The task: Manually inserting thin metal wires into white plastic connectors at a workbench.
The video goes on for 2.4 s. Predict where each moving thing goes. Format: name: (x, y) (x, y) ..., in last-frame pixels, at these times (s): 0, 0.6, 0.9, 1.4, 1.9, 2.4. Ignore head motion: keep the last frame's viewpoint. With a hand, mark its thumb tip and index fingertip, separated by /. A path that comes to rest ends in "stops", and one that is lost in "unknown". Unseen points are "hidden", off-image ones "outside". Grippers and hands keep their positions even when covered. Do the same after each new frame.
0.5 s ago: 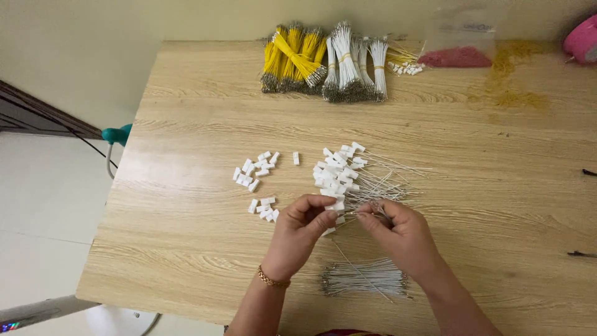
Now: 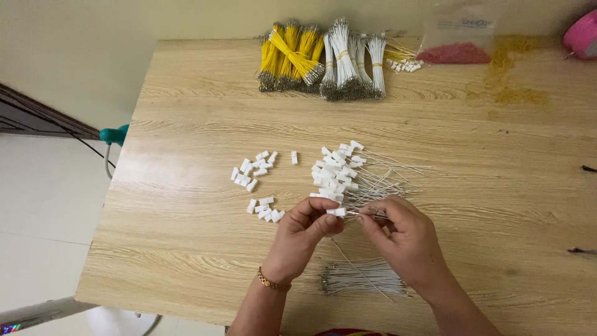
white plastic connector: (294, 158) (294, 158) (294, 158) (307, 166) (320, 174) hidden
small bunch of thin wires: (382, 222) (378, 223) (376, 222) (380, 214) (384, 206) (375, 211)
left hand: (332, 217)/(336, 209) (332, 215)/(338, 208) (338, 212)/(345, 205) (308, 158)/(295, 143) (313, 180)/(318, 169) (346, 207)/(351, 204)
right hand: (362, 222)/(365, 212) (358, 224)/(360, 215) (359, 221)/(360, 216) (371, 192)/(365, 182) (367, 209)/(365, 208) (359, 215)/(361, 218)

